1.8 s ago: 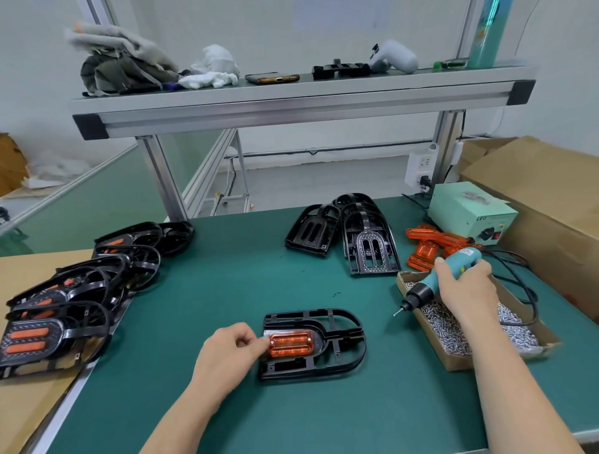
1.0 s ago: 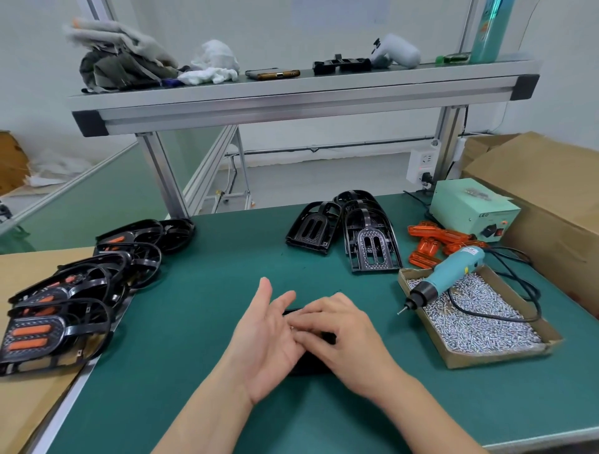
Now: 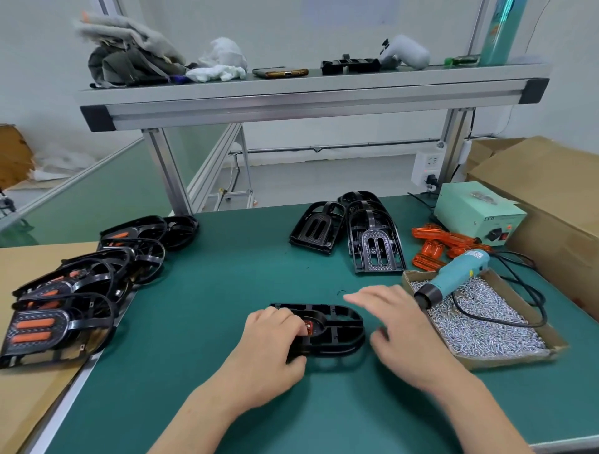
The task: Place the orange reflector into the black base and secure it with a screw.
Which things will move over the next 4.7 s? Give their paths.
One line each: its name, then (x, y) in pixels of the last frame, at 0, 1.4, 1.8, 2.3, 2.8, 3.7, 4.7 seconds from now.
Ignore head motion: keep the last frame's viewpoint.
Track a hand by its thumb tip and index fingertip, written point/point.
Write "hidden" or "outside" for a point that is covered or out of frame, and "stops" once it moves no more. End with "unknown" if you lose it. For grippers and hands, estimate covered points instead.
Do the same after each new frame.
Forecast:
black base with fitted orange reflector: (316, 330) (233, 278) (230, 247) (229, 231) stops
black slotted plastic base: (318, 225) (318, 225) (318, 225) (318, 225) (318, 225) (318, 236) (318, 263)
black slotted plastic base: hidden hidden hidden hidden hidden (318, 244) (319, 274)
left hand: (303, 350)/(306, 334) (228, 292)/(238, 298) (226, 258)/(233, 260) (228, 237)/(233, 239) (240, 237)/(239, 237) (299, 259)/(295, 254) (280, 289)/(290, 294)
right hand: (383, 333)/(348, 301) (305, 293)/(294, 290) (297, 299)/(290, 294) (279, 302)/(279, 305) (282, 299)/(279, 304) (293, 288)/(286, 290) (280, 290)/(283, 298)

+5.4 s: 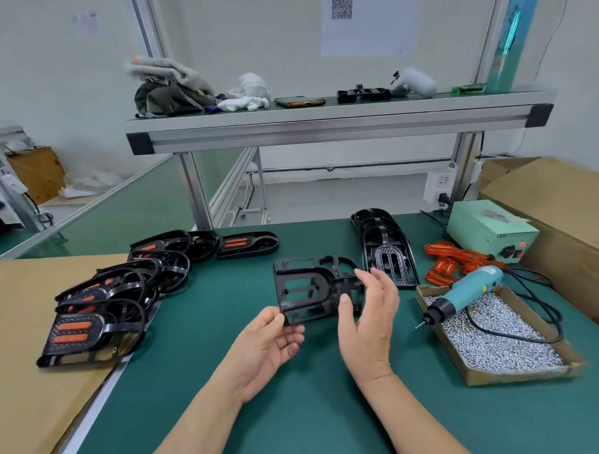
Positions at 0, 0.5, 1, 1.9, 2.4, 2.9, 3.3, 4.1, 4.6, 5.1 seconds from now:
black slotted plastic base: (318, 290) (317, 354) (331, 353) (337, 354) (337, 354) (336, 354) (335, 356) (326, 368) (334, 356) (335, 353)
orange reflector: hidden hidden hidden hidden (424, 260) (340, 282) (315, 304) (297, 334) (305, 349) (307, 353)
left hand: (283, 316)/(291, 315) (274, 347)/(273, 370) (287, 333)/(294, 326) (284, 337)/(296, 322) (285, 335)/(298, 323) (286, 328)/(293, 325) (284, 326)/(291, 327) (286, 322)/(291, 320) (292, 341)/(300, 341) (296, 342)/(310, 339)
right hand: (347, 296)/(358, 273) (337, 346)/(321, 326) (371, 272)/(367, 263) (440, 267)/(446, 259) (433, 252)/(422, 243) (355, 285)/(347, 269) (327, 305)/(320, 290) (320, 333)/(302, 334) (321, 351)/(304, 355) (327, 353)/(307, 357)

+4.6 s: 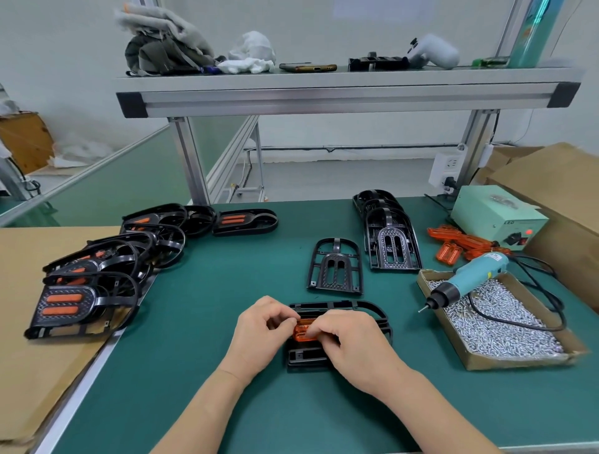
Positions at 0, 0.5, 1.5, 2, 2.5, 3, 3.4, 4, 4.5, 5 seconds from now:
teal electric screwdriver: (468, 278) (468, 278) (468, 278) (468, 278) (468, 278) (468, 278) (468, 278) (471, 277) (481, 267) (452, 241)
black slotted plastic base: (335, 337) (337, 334) (346, 335) (348, 333) (358, 334) stops
orange reflector: (307, 330) (310, 334) (325, 333) (324, 331) (336, 332) (336, 332) (336, 332) (336, 332) (336, 332) hidden
small silver screw: hidden hidden hidden hidden (472, 291) (385, 284) (350, 294) (340, 305) (334, 310) (346, 315)
left hand: (292, 320)/(300, 320) (296, 321)/(310, 319) (306, 330)/(310, 324) (299, 315)/(303, 314) (323, 309)/(332, 306) (359, 309)/(368, 311) (356, 304)/(361, 307) (344, 311)/(338, 307) (336, 314)/(333, 311) (348, 326)/(342, 318)
right hand: (321, 332)/(304, 335) (328, 334)/(307, 337) (468, 326)/(462, 330) (468, 318)/(460, 319) (472, 289)/(474, 292) (390, 279)/(396, 274) (354, 292)/(360, 287) (462, 271)/(487, 274) (457, 248)/(469, 253) (415, 217)/(427, 227)

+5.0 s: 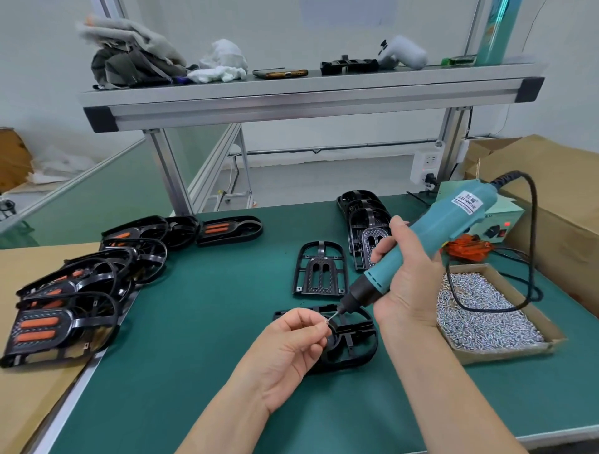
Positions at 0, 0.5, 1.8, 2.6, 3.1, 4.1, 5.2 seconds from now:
teal electric screwdriver: (421, 243) (419, 244) (363, 245) (341, 243) (396, 225) (451, 271) (451, 271)
black slotted plastic base: (335, 341) (335, 341) (317, 342) (316, 343) (324, 340) stops
left hand: (331, 331)/(324, 324) (327, 332)/(322, 327) (300, 335)/(302, 327) (300, 336)/(302, 328) (299, 336)/(302, 330) (298, 336)/(301, 329) (293, 329)/(298, 324)
right hand: (390, 219)/(402, 229) (387, 224)/(397, 231) (332, 241)/(339, 245) (312, 246)/(323, 256) (391, 202)/(393, 214) (450, 252)/(476, 266) (451, 302)/(450, 309)

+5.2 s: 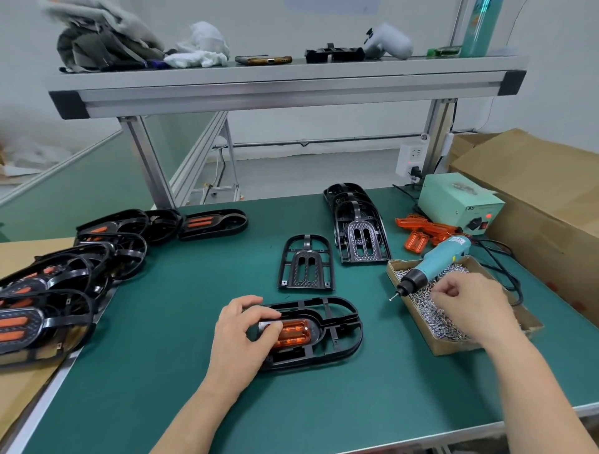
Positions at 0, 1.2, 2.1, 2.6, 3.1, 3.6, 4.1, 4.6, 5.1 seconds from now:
teal electric screwdriver: (434, 263) (434, 263) (437, 264) (423, 237) (388, 232) (383, 231) (366, 231) (301, 236) (297, 237)
black slotted plastic base: (310, 333) (313, 334) (313, 334) (313, 334) (313, 334) (313, 334) (305, 337) (302, 338) (299, 338)
small silver screw: hidden (304, 309) (294, 308) (299, 314) (297, 314) (294, 313) (282, 314) hidden hidden
left hand: (278, 323)/(282, 318) (305, 315)/(304, 313) (296, 313)/(289, 311) (302, 318)/(297, 316) (301, 322)/(293, 318) (297, 322)/(289, 317) (291, 328)/(283, 301) (288, 371)/(248, 284) (287, 369)/(246, 284)
right hand: (434, 294)/(433, 300) (325, 286)/(319, 279) (423, 248)/(449, 261) (416, 204)/(409, 214) (362, 206)/(373, 217) (355, 208)/(365, 217) (342, 210)/(352, 222) (274, 228)/(281, 239) (271, 233)/(278, 243)

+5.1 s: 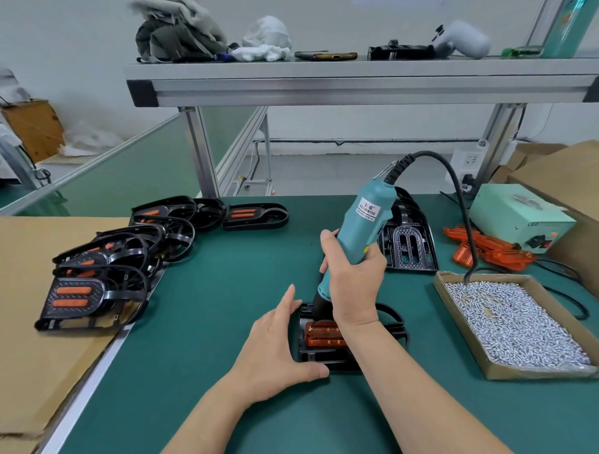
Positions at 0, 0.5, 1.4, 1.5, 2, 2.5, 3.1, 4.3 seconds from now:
teal electric screwdriver: (356, 239) (347, 241) (406, 234) (429, 236) (479, 281) stops
black slotted plastic base: (341, 341) (340, 340) (348, 340) (350, 337) (350, 337) (351, 336) (348, 327) (311, 283)
orange reflector: (325, 334) (325, 334) (325, 334) (325, 334) (325, 334) (325, 334) (324, 327) (288, 280)
left hand: (329, 370)/(290, 280) (328, 368)/(290, 280) (327, 370)/(289, 281) (326, 369)/(289, 282) (325, 368)/(290, 282) (329, 369)/(293, 281) (323, 342)/(288, 279) (292, 306)/(290, 322)
right hand: (325, 232)/(331, 243) (316, 236)/(321, 246) (381, 209)/(389, 217) (422, 208)/(425, 219) (468, 261)/(484, 270) (471, 269)/(508, 267) (416, 323)/(363, 303) (352, 271)/(343, 264)

